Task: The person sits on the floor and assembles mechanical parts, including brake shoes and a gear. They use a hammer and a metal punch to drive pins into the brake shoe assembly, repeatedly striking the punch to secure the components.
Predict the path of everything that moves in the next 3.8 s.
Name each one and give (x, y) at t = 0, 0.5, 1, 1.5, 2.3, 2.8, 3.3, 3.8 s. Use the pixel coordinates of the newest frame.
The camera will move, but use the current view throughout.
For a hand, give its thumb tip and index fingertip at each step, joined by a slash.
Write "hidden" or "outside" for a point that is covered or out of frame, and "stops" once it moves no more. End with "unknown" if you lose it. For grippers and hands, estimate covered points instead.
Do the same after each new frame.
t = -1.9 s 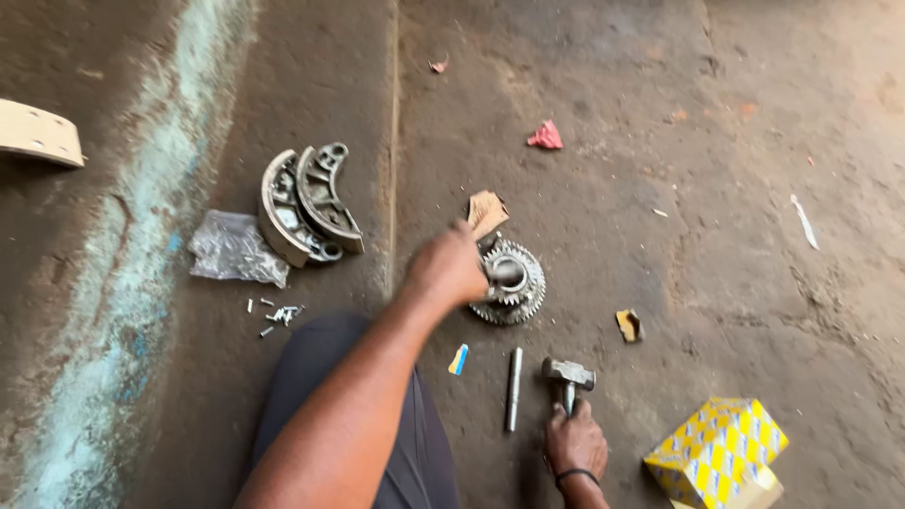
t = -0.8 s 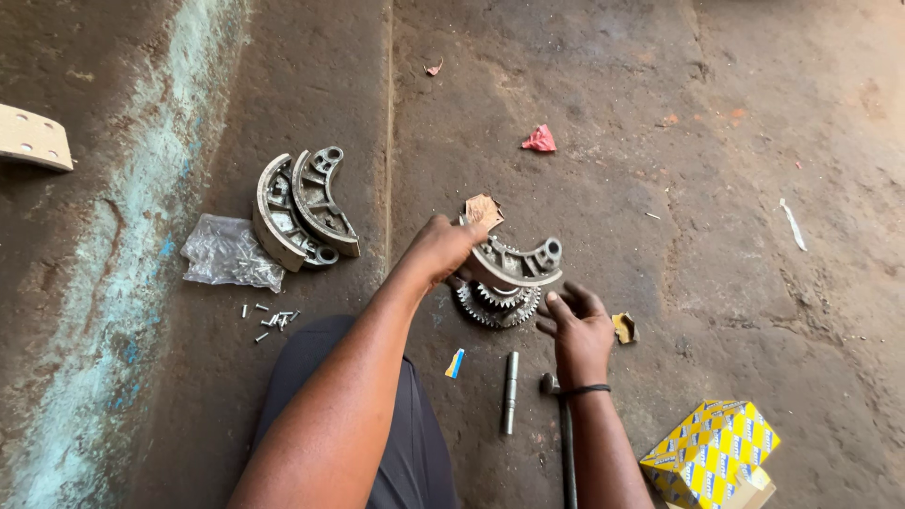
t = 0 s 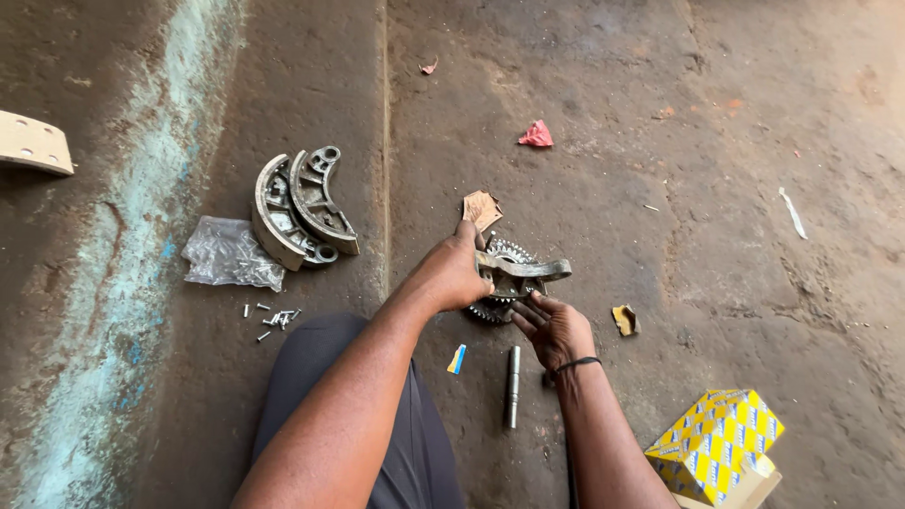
right hand: (540, 296)/(531, 292) (537, 297)/(527, 298) (538, 297)/(531, 297) (537, 299)/(528, 297) (537, 297)/(528, 297) (535, 294)/(529, 296) (556, 380)/(583, 389) (564, 374)/(565, 388)

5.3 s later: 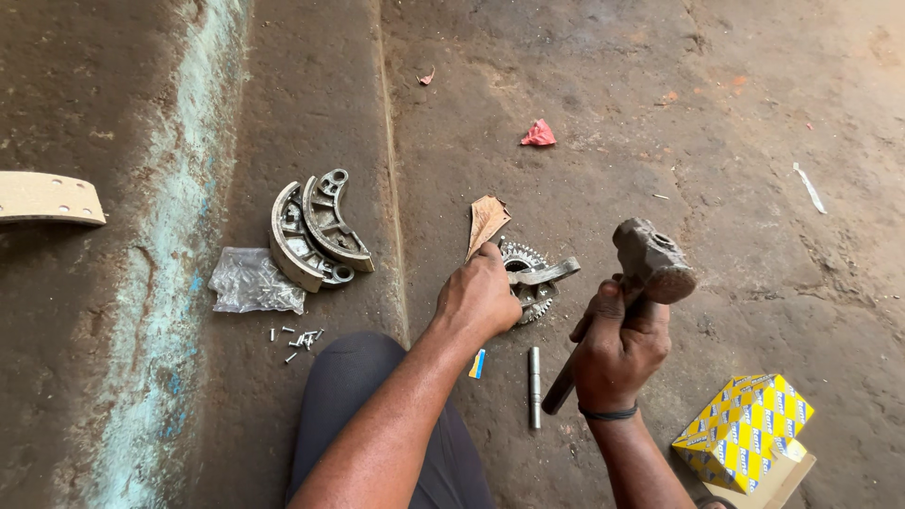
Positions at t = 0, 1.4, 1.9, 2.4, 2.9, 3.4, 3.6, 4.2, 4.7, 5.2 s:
curved metal brake shoe with tan lining: (527, 281) (526, 271) (511, 279) (538, 274) (560, 280) (545, 271) (536, 267) (532, 283) stops
small steel sledge hammer: (622, 298) (563, 356) (590, 403) (589, 420) stops
left hand: (500, 298)/(483, 257) (502, 282)/(487, 252) (489, 265)/(450, 250) (491, 247)/(504, 269) (507, 260)/(490, 263) (497, 242)/(512, 252) (493, 228)/(475, 232) (518, 273)/(487, 229) (524, 286)/(498, 224) (503, 292)/(492, 233)
right hand: (609, 290)/(609, 289) (547, 336)/(558, 349) (583, 389)/(601, 387) (586, 276)/(591, 242) (606, 261)/(605, 235) (588, 271)/(591, 240) (589, 280)/(578, 273) (565, 292)/(556, 292) stops

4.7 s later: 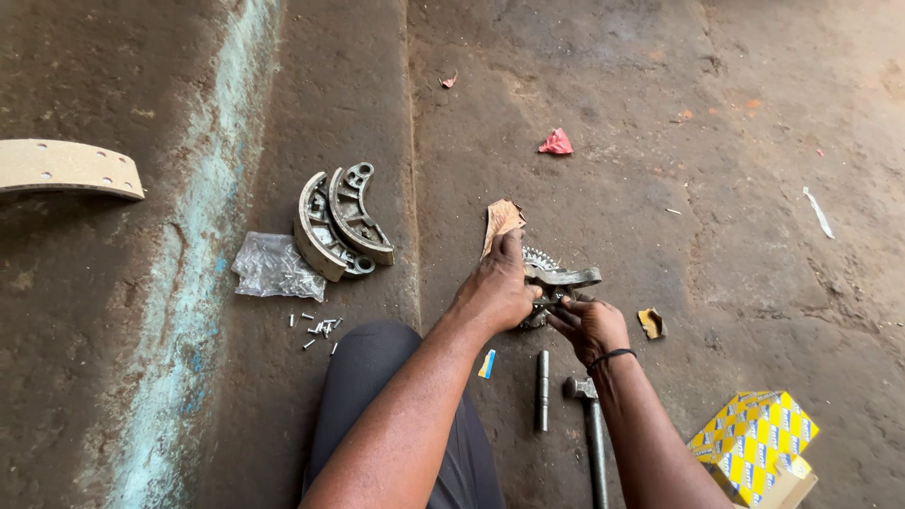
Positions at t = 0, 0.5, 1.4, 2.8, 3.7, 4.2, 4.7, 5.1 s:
left hand: (539, 289)/(516, 227) (517, 294)/(508, 236) (542, 293)/(524, 237) (525, 293)/(495, 238) (524, 294)/(499, 244) stops
right hand: (570, 299)/(570, 294) (572, 301)/(569, 297) (571, 295)/(571, 293) (571, 296)/(568, 290) (571, 297)/(571, 287) (571, 298)/(570, 287) (580, 298)/(573, 297) (591, 411)/(616, 411)

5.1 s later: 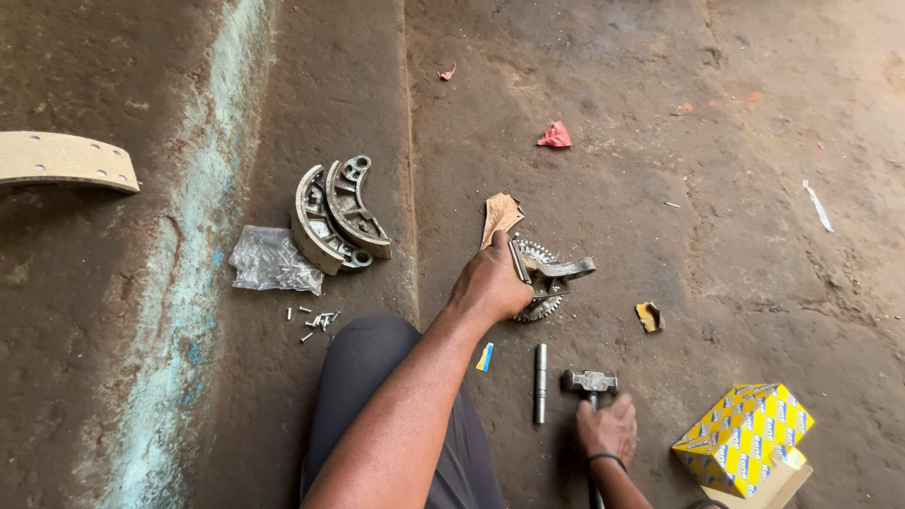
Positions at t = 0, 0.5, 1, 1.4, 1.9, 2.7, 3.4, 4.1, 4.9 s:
small steel sledge hammer: (593, 411) (597, 376) (616, 301) (575, 339) (632, 297) (602, 403) (579, 333) (603, 337) (596, 424)
left hand: (520, 284)/(498, 240) (519, 281)/(500, 242) (517, 286)/(496, 239) (516, 281)/(499, 242) (519, 282)/(498, 241) (518, 280)/(499, 242) (519, 284)/(499, 241) (534, 281)/(511, 239) (495, 219)/(499, 241)
right hand: (589, 404)/(613, 404) (596, 351)/(591, 368) (600, 288)/(613, 273) (566, 325)/(583, 317) (620, 301)/(633, 288) (593, 391)/(609, 384) (570, 317)/(583, 311) (586, 326)/(599, 327) (610, 288)/(615, 279)

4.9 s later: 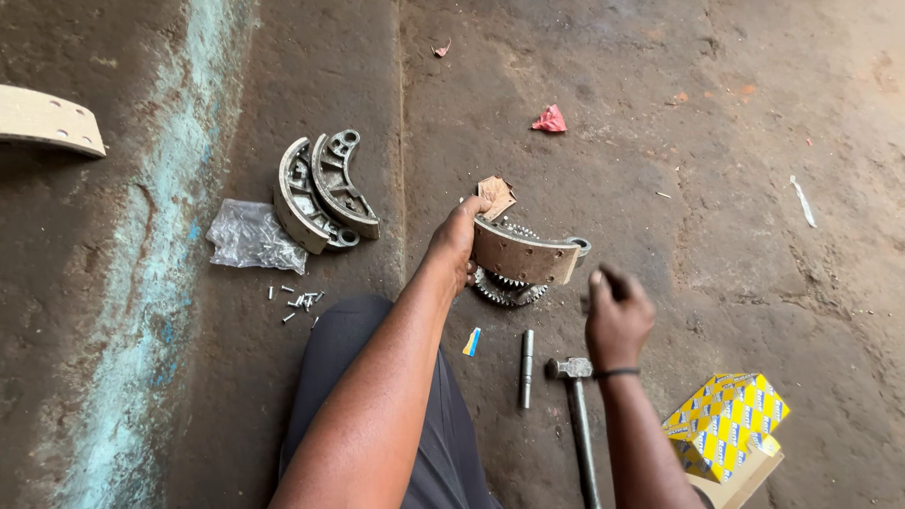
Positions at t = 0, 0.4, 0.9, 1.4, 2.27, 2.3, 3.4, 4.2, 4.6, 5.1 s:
left hand: (487, 202)/(490, 225) (489, 208)/(493, 221) (507, 263)/(494, 215) (527, 263)/(499, 220) (524, 172)/(524, 218) (523, 172)/(523, 218) (530, 175)/(525, 216) (531, 174)/(529, 214) (538, 179)/(528, 215) (552, 185)/(540, 227)
right hand: (599, 276)/(604, 268) (592, 247)/(581, 250) (563, 276)/(564, 265) (558, 275)/(560, 270) stops

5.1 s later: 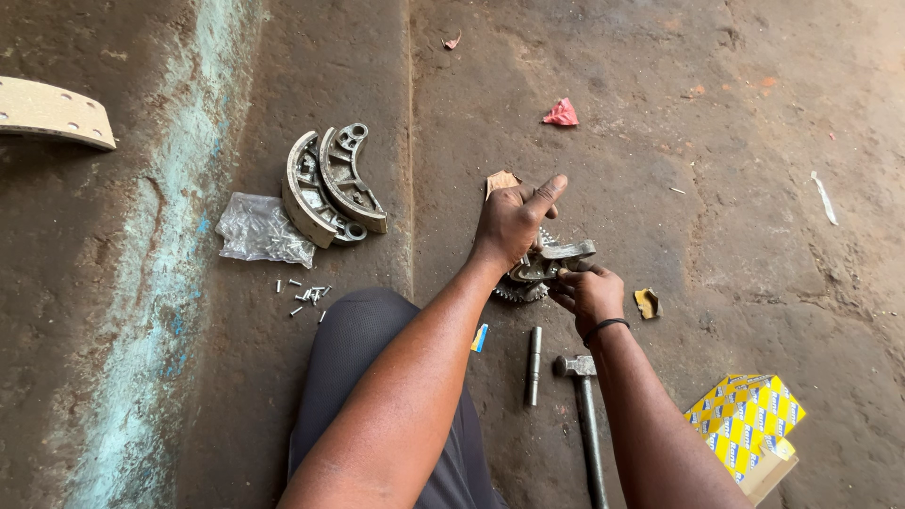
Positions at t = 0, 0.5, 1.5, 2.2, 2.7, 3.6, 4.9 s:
cylindrical steel punch: (534, 366) (534, 366) (534, 366) (542, 358) (601, 249) (584, 250) (594, 248)
left hand: (562, 180)/(549, 223) (556, 174)/(550, 218) (559, 184)/(541, 218) (569, 209)/(550, 219) (567, 205)/(548, 217) (572, 255)/(571, 226) (584, 212)/(560, 206)
right hand: (566, 272)/(567, 263) (565, 271)/(565, 263) (566, 306)/(562, 304) (536, 346)/(557, 330) (607, 245)/(627, 213) (582, 254)/(599, 227) (578, 249)/(600, 238)

